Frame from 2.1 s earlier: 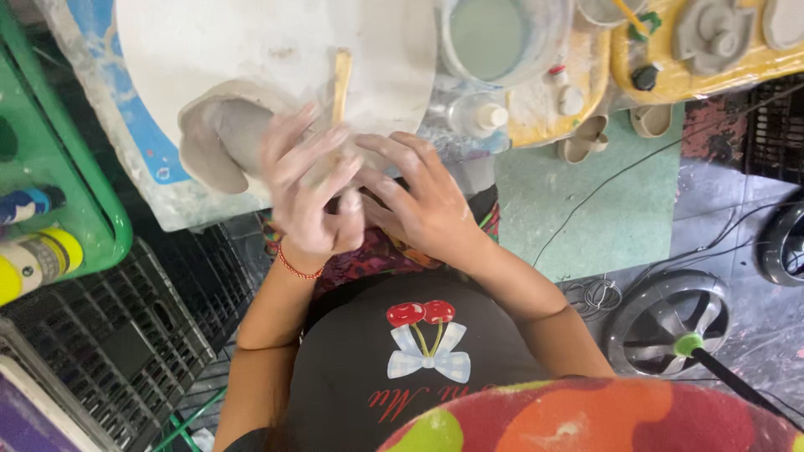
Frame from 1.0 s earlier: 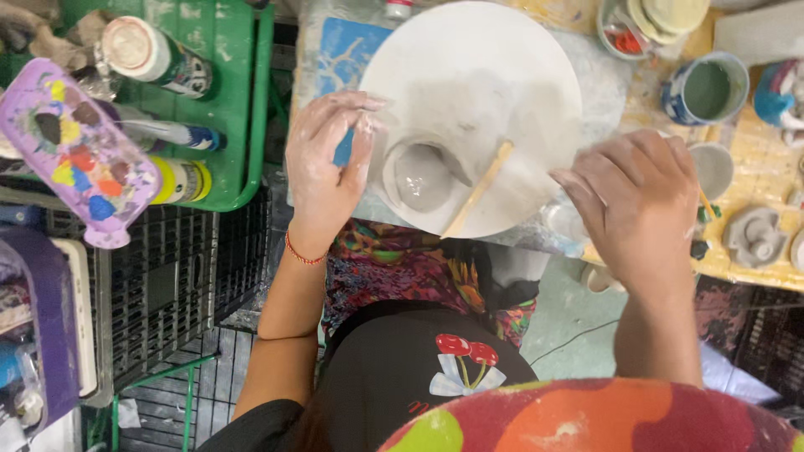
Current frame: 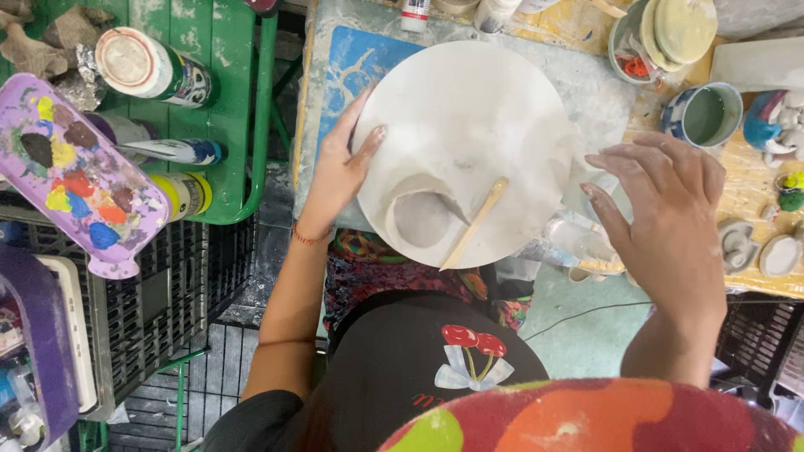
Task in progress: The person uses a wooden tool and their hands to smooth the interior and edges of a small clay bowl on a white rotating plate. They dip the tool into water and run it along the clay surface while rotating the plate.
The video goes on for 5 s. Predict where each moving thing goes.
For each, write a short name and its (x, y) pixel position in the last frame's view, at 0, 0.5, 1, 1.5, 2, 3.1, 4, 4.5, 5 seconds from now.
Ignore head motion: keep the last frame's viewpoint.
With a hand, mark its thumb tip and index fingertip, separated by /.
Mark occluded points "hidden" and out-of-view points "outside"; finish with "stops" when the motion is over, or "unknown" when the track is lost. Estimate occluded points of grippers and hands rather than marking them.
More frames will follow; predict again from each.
white round rotating plate: (462, 154) (415, 148) (393, 144) (381, 141) (352, 174) (307, 199) (418, 169) stops
small gray clay bowl: (423, 216) (423, 216) (423, 216) (423, 216) (423, 216) (423, 216) (423, 216) (391, 229) (392, 229)
left hand: (386, 130)/(371, 86) (329, 144)/(310, 108) (309, 130)/(287, 97) (299, 131)/(279, 104) (266, 166)/(248, 143) (211, 225)/(185, 202) (292, 231)/(290, 202) (383, 236)/(359, 185) (373, 233)/(367, 187)
right hand: (590, 194)/(597, 164) (489, 162)/(502, 117) (446, 147)/(461, 112) (423, 135)/(436, 101) (391, 175)/(406, 135) (380, 215)/(376, 213) (492, 214)/(506, 204) (415, 220)/(421, 191) (422, 219)/(418, 195)

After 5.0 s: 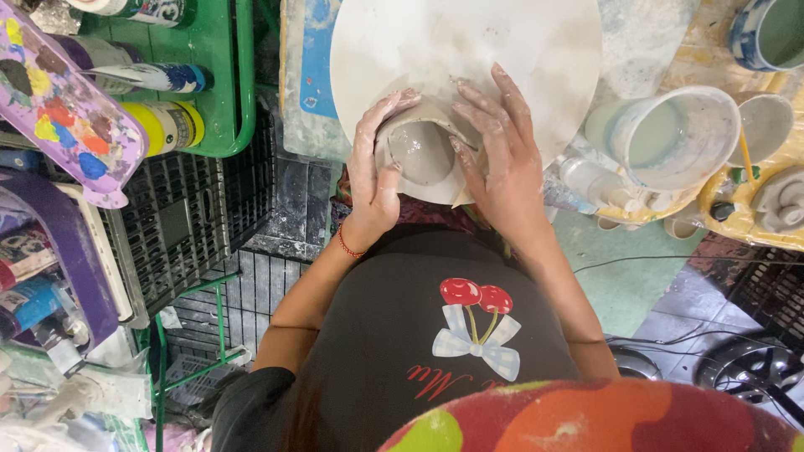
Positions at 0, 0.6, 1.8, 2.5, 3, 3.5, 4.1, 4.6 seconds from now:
small gray clay bowl: (421, 147) (421, 149) (431, 65) (454, 138) (470, 123) (460, 110) (467, 97) (494, 50)
left hand: (397, 159)/(394, 97) (389, 160)/(384, 96) (342, 33)/(401, 11) (435, 87)/(456, 99) (458, 94)/(481, 89) (409, 111)/(458, 68) (414, 101)/(449, 52) (439, 37)/(491, 7)
right hand: (459, 147)/(458, 113) (455, 136)/(447, 108) (508, 36)/(492, 32) (580, 146)/(545, 98) (489, 147)/(518, 86) (488, 111)/(535, 68) (558, 95)/(548, 91) (599, 95)/(598, 68)

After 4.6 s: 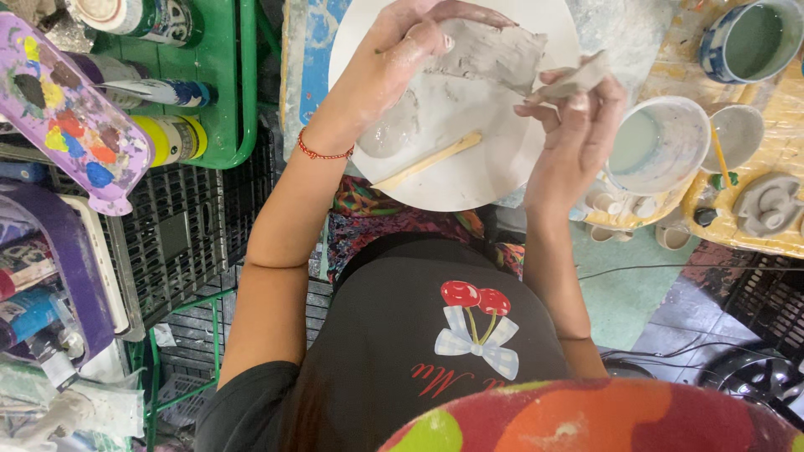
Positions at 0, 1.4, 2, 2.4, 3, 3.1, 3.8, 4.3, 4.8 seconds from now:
small gray clay bowl: (487, 54) (418, 144) (422, 156) (423, 154) (412, 144) (412, 143) (420, 153) (423, 149) (426, 143)
wooden sculpting tool: (428, 161) (428, 161) (428, 161) (428, 161) (439, 181) (442, 182) (448, 187) (490, 172) (477, 171)
small torn clay scrap: (572, 80) (465, 159) (468, 172) (520, 178) (480, 198) (480, 198) (481, 215) (526, 218) (504, 215)
left hand: (436, 43)/(483, 14) (404, 141)/(423, 86) (406, 159)/(402, 102) (392, 161)/(404, 102) (373, 142)/(431, 88) (380, 149)/(429, 93) (388, 152)/(402, 99) (386, 145)/(406, 95) (395, 156)/(394, 86)
right hand: (586, 96)/(585, 71) (450, 133)/(451, 104) (451, 146)/(445, 114) (497, 150)/(498, 128) (449, 209)/(471, 168) (448, 207)/(470, 169) (460, 199)/(475, 182) (516, 183)/(529, 177) (472, 191)/(478, 178)

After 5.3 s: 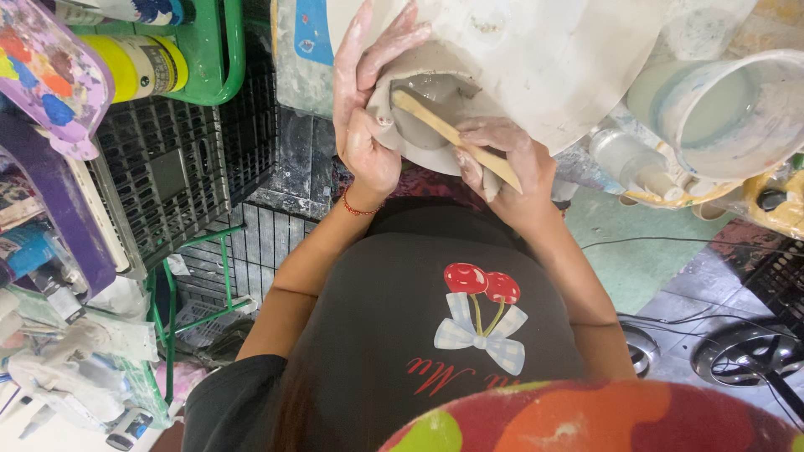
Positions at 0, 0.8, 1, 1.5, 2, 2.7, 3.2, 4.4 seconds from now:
wooden sculpting tool: (457, 139) (449, 152) (442, 160) (449, 167) (445, 146) (458, 127) (472, 119) (487, 126)
small torn clay scrap: (490, 181) (472, 193) (460, 201) (465, 203) (463, 186) (477, 168) (494, 157) (512, 155)
left hand: (371, 98)/(362, 12) (373, 97)/(371, 17) (372, 96)/(372, 22) (378, 107)/(367, 24) (374, 100)/(368, 20) (374, 102)/(374, 22) (378, 101)/(389, 21) (369, 55)/(451, 16)
right hand: (456, 147)/(479, 136) (444, 160)/(465, 145) (436, 167)/(459, 153) (436, 171)/(455, 155) (437, 150)/(458, 135) (450, 124)/(475, 117) (465, 110)/(489, 107) (488, 103)/(504, 111)

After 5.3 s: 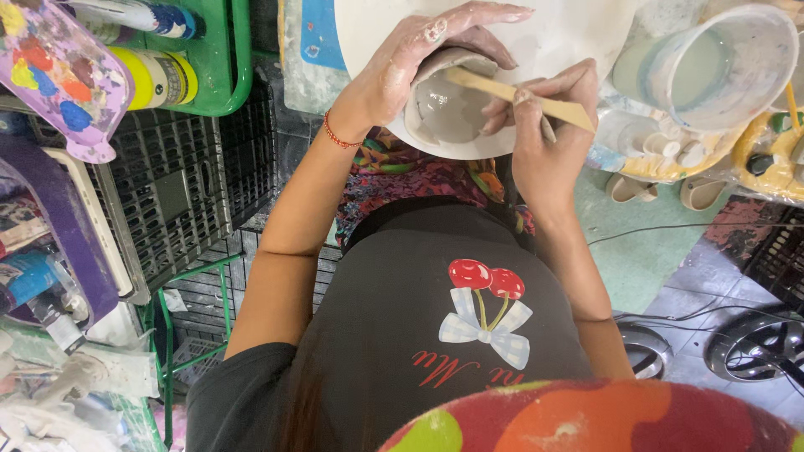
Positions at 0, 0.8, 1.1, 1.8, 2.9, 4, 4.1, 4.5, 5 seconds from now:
small gray clay bowl: (452, 97) (482, 102) (490, 102) (498, 103) (499, 99) (515, 102) (517, 102) (521, 103) (532, 108)
wooden sculpting tool: (520, 97) (540, 98) (551, 99) (569, 123) (574, 117) (571, 106) (573, 112) (570, 105) (586, 111)
small torn clay scrap: (548, 129) (563, 128) (571, 131) (587, 160) (602, 153) (597, 140) (597, 146) (592, 142) (611, 149)
left hand: (430, 29)/(510, 17) (458, 41)/(531, 31) (465, 46)/(533, 35) (477, 67)/(542, 34) (490, 61)/(543, 15) (525, 71)/(590, 32) (526, 72)/(591, 36) (524, 74)/(590, 37) (529, 76)/(598, 43)
right hand: (525, 85)/(533, 90) (544, 86)/(552, 93) (556, 91)/(565, 96) (572, 113)/(580, 118) (590, 109)/(596, 115) (588, 102)/(595, 110) (587, 102)/(593, 112) (585, 99)/(595, 105) (597, 99)/(604, 108)

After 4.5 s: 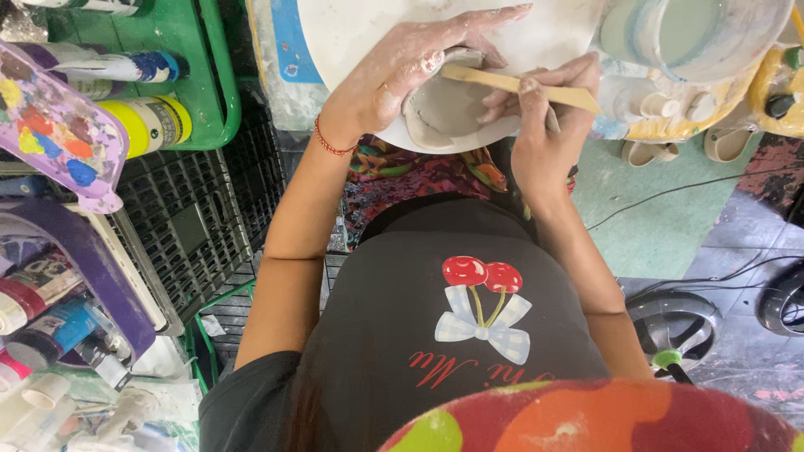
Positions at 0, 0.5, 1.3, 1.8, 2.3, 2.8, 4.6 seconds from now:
small gray clay bowl: (447, 97) (461, 99) (473, 95) (479, 92) (479, 91) (483, 89) (417, 105)
wooden sculpting tool: (523, 87) (537, 90) (550, 96) (561, 87) (565, 103) (544, 88) (499, 14)
small torn clay scrap: (553, 121) (573, 124) (587, 129) (593, 125) (593, 138) (570, 130) (544, 97)
left hand: (434, 69)/(509, 16) (442, 69)/(522, 20) (455, 80)/(523, 20) (463, 80)/(523, 12) (460, 80)/(518, 9) (457, 84)/(515, 5) unknown
right hand: (536, 77)/(548, 82) (548, 75)/(557, 83) (568, 84)/(578, 88) (586, 80)/(590, 90) (584, 87)/(594, 98) (571, 83)/(579, 94) (523, 86)/(538, 42)

